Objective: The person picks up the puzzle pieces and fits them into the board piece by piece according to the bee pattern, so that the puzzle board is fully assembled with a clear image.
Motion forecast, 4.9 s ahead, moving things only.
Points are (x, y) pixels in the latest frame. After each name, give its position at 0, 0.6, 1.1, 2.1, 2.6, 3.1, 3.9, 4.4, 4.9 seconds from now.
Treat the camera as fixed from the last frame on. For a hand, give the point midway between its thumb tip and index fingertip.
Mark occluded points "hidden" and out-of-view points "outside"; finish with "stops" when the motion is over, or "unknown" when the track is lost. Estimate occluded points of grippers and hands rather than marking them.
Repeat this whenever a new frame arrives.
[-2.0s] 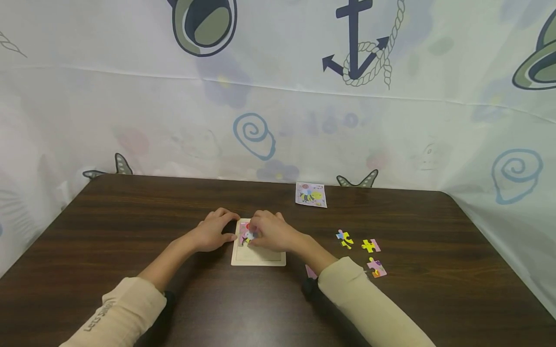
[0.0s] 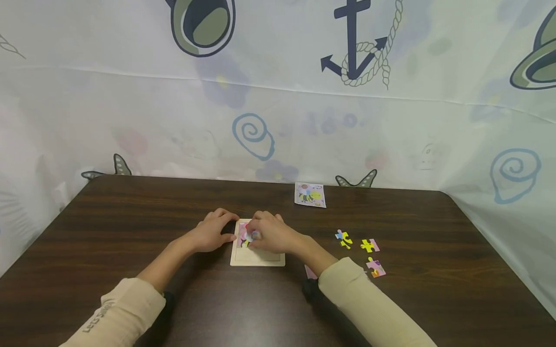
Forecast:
right hand: (241, 242) (242, 241) (242, 242) (261, 232) (294, 229) (328, 229) (342, 237) stops

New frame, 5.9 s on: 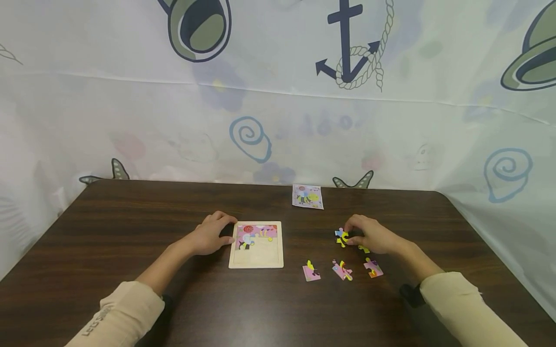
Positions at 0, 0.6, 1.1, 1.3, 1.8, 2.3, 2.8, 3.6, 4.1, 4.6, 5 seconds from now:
blue, yellow and black puzzle piece: (342, 237) (336, 229) (318, 227) (309, 229) (281, 234) (263, 239) (257, 241) stops
right hand: (339, 238) (333, 231) (315, 229) (305, 230) (279, 236) (261, 239) (254, 242) (253, 244) stops

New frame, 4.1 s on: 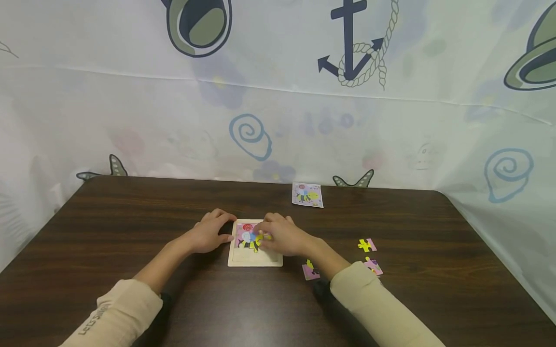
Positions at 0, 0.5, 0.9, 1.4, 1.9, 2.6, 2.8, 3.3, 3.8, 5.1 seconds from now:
right hand: (250, 241) (249, 241) (249, 241) (250, 242) (251, 241) (251, 241) (252, 240) (266, 233) (298, 229) (362, 242)

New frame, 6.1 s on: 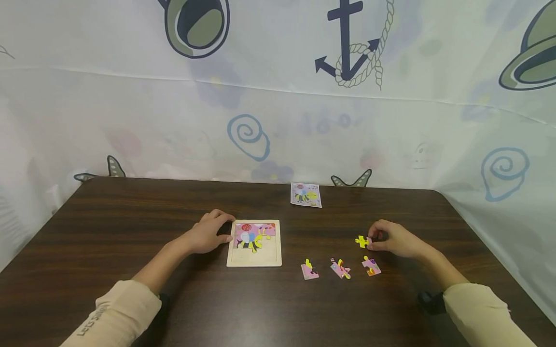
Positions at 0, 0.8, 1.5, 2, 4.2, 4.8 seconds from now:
yellow and pink bee face puzzle piece: (364, 242) (364, 238) (340, 233) (308, 234) (267, 242) (267, 242)
right hand: (361, 243) (360, 240) (338, 236) (306, 237) (266, 243) (267, 244)

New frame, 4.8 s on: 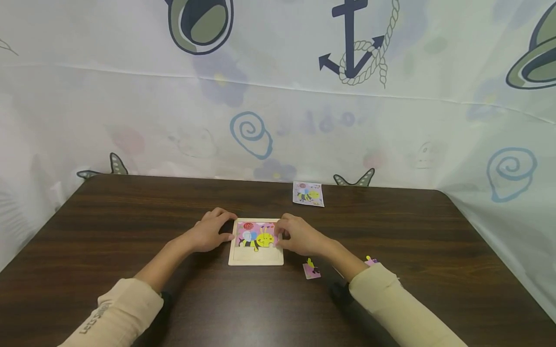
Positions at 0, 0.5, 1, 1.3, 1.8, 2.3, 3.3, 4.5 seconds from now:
right hand: (269, 242) (267, 241) (265, 241) (266, 241) (276, 241) (302, 253) (310, 272) (309, 271)

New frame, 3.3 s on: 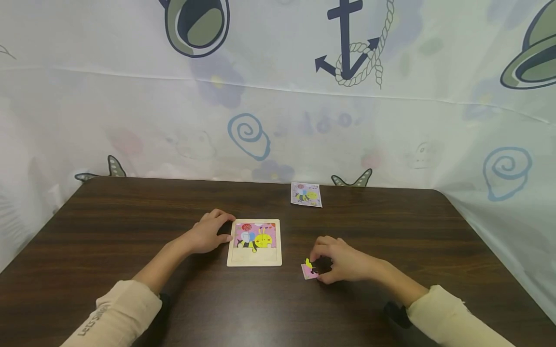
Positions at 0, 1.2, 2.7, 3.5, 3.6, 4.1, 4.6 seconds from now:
pink corner puzzle piece with yellow tab: (309, 271) (309, 271) (269, 254) (244, 252) (242, 253) stops
right hand: (308, 272) (307, 272) (267, 255) (243, 253) (241, 253) (238, 255) (237, 254)

